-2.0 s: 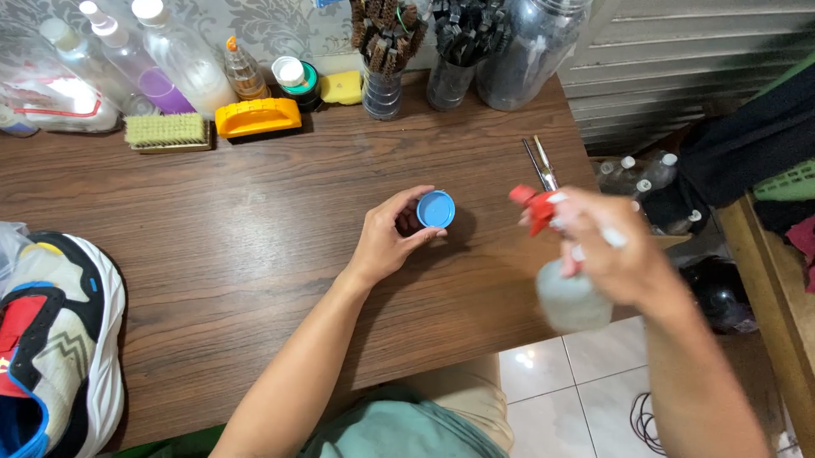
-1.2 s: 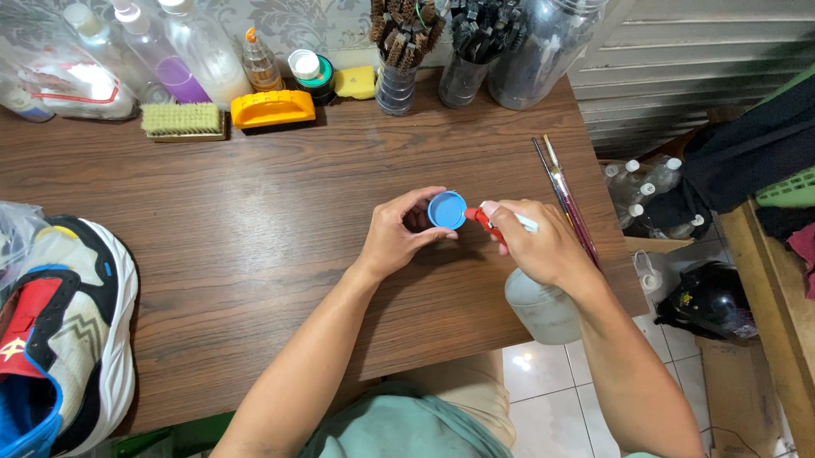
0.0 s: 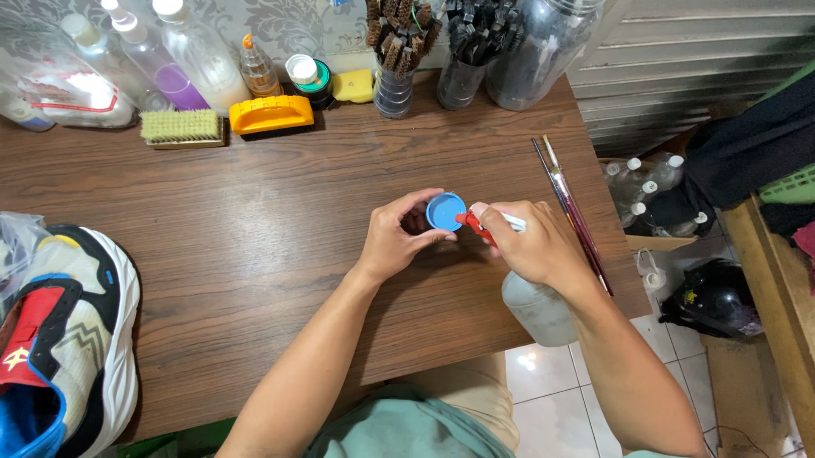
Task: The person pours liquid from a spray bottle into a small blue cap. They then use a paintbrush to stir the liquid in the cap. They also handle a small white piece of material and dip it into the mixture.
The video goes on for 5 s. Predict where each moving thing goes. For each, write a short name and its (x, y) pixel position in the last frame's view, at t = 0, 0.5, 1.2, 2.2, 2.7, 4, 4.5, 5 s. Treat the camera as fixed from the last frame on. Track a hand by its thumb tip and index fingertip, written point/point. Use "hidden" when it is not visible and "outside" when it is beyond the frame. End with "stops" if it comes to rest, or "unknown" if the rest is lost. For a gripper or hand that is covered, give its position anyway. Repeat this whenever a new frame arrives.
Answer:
spray bottle with red trigger: (537, 295) (538, 296) (539, 297) (539, 296) (539, 295) (541, 295) (540, 295) (556, 204)
right hand: (479, 215)/(488, 252) (483, 212)/(496, 251) (479, 206)/(487, 245) (484, 207)/(497, 246) (482, 204)/(498, 246) (487, 203)/(495, 245) (482, 204)/(497, 249) (592, 125)/(577, 141)

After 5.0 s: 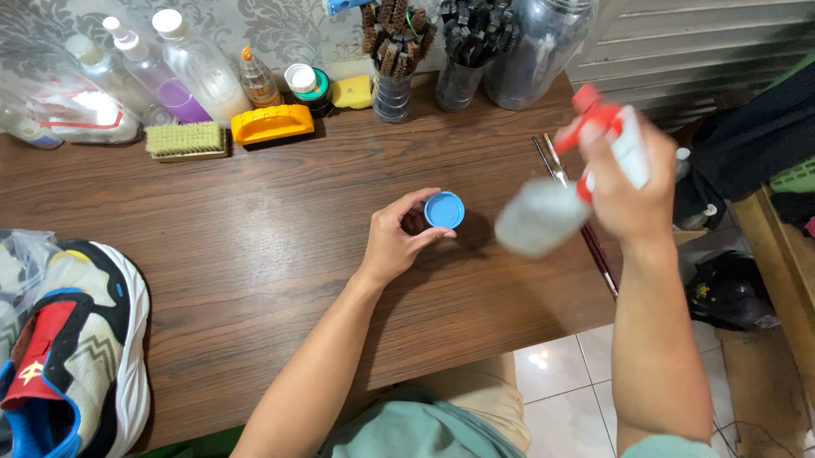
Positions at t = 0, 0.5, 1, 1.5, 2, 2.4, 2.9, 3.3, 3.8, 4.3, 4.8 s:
small blue cap: (443, 210) (442, 209) (447, 210) (483, 202) (496, 205) (493, 205) (491, 206) (491, 206) (491, 206) (471, 209) (391, 208)
spray bottle with red trigger: (558, 204) (607, 86) (603, 91) stops
long reddish-brown paintbrush: (588, 235) (588, 235) (588, 235) (588, 235) (588, 235) (588, 235) (603, 207) (607, 207) (630, 210) (614, 230) (472, 184)
thin dark blue paintbrush: (546, 163) (546, 163) (546, 163) (546, 163) (546, 163) (550, 182) (535, 183) stops
left hand: (453, 235)/(439, 195) (451, 235)/(437, 194) (458, 233)/(446, 196) (491, 225)/(480, 184) (504, 224)/(493, 186) (501, 227)/(488, 190) (500, 229)/(486, 191) (498, 230)/(485, 192) (497, 228)/(484, 192) (474, 231)/(465, 194) (400, 231)/(383, 194)
right hand: (590, 123)/(576, 140) outside/(665, 14) (630, 40)/(645, 31) (592, 178)/(601, 176) (574, 224)/(580, 224) (568, 217)/(575, 219) (581, 208)/(586, 210) (579, 208)/(587, 199) (607, 207)/(601, 195) (616, 225)/(575, 225) (458, 184)/(452, 190)

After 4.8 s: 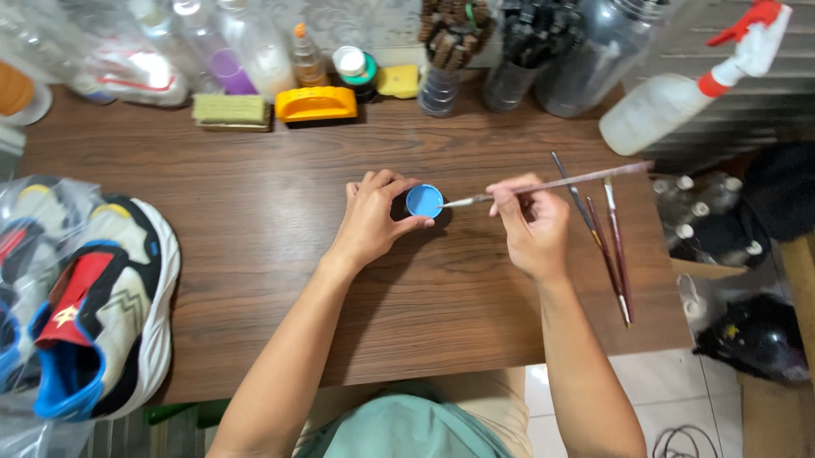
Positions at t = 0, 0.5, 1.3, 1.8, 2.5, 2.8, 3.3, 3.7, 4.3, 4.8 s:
small blue cap: (424, 201) (399, 203) stops
long reddish-brown paintbrush: (545, 186) (473, 181) (432, 201) (419, 194) (435, 188) (436, 188) (440, 195) (451, 179) (440, 203) (458, 179)
left hand: (430, 225)/(418, 185) (405, 226)/(394, 188) stops
right hand: (498, 184)/(491, 190) (440, 188)/(434, 190) (420, 195)/(416, 200) (415, 193)/(408, 200) (411, 200)/(408, 210) (420, 197)/(418, 206) (423, 198)/(420, 208) (428, 188)/(422, 205) (423, 195)/(417, 202) (431, 186)/(427, 194)

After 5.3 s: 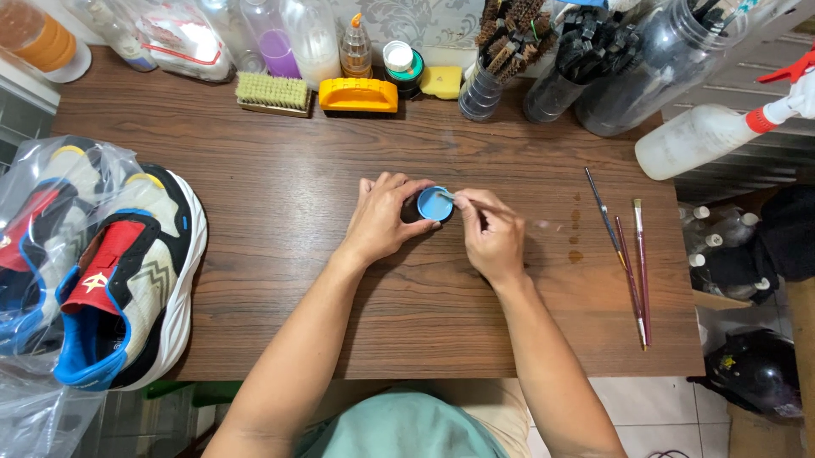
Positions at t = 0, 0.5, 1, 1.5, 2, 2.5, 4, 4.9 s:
long reddish-brown paintbrush: (497, 212) (484, 204) (488, 197) (488, 215) (481, 209) (496, 190) (483, 207) (482, 210)
right hand: (460, 197)/(454, 202) (461, 198)/(454, 207) (451, 201)/(447, 212) (443, 199)/(434, 204) (456, 194)/(451, 202) (459, 197)/(452, 206) (459, 194)/(451, 206) (449, 199)/(441, 204)

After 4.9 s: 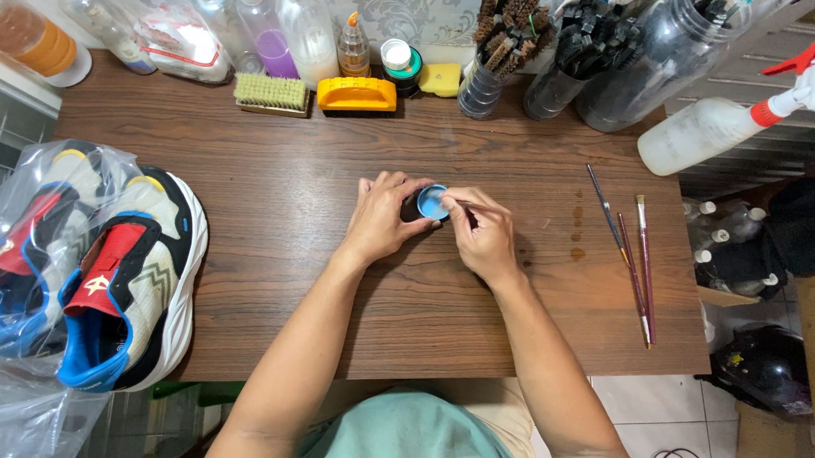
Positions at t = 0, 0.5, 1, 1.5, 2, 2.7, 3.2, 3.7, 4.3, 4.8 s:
long reddish-brown paintbrush: (481, 209) (488, 213) (489, 209) (491, 208) (493, 206) (497, 197) (510, 189) (505, 190) (508, 187) (493, 217)
right hand: (447, 197)/(440, 203) (450, 195)/(444, 200) (456, 193)/(449, 198) (450, 196)/(441, 193) (446, 196)/(437, 200) (456, 197)/(451, 204) (455, 194)/(448, 205) (457, 192)/(450, 200) (464, 186)/(459, 194) (454, 206)/(449, 212)

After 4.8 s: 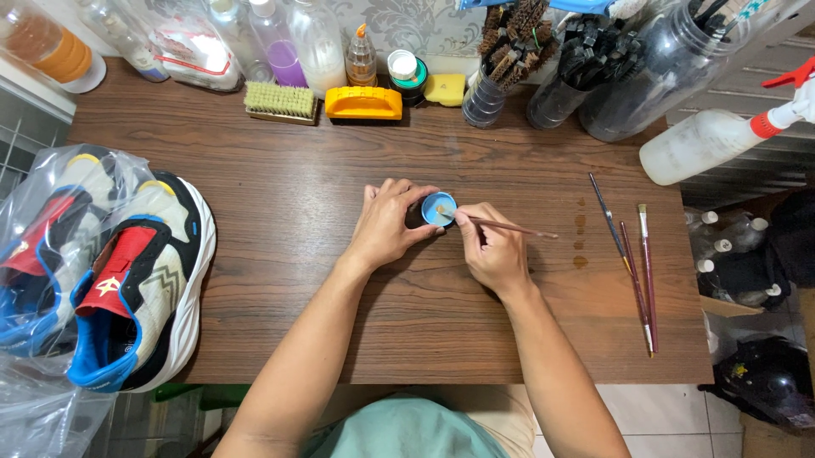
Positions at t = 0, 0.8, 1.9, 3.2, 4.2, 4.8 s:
small blue cap: (439, 210) (438, 209) (437, 207) (415, 208) hidden hidden
long reddish-brown paintbrush: (497, 224) (525, 200) (547, 212) (432, 157) (476, 199) (476, 199)
left hand: (437, 235)/(438, 193) (437, 233)/(434, 195) (438, 233)/(432, 193) (252, 100)/(238, 79) (177, 48)/(178, 22) (160, 21)/(167, 10)
right hand: (459, 212)/(453, 219) (483, 199)/(473, 202) (503, 191)/(494, 186) (472, 225)/(433, 168) (201, 103)/(181, 56) (208, 75)/(187, 52)

